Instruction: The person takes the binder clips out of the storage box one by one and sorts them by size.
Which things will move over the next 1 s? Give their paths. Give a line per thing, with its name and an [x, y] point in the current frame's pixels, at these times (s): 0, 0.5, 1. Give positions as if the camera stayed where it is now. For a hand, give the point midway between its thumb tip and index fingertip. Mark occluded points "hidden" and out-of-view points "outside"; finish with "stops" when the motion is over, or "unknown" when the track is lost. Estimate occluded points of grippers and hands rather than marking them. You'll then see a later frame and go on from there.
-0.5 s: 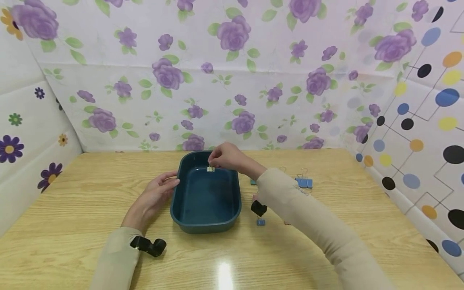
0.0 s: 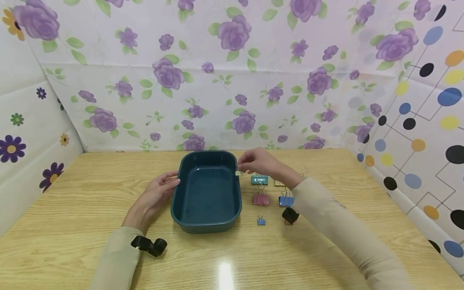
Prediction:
small pale yellow binder clip: [239, 173] [267, 188] [297, 209]
right hand: [235, 166] [265, 181] [290, 199]

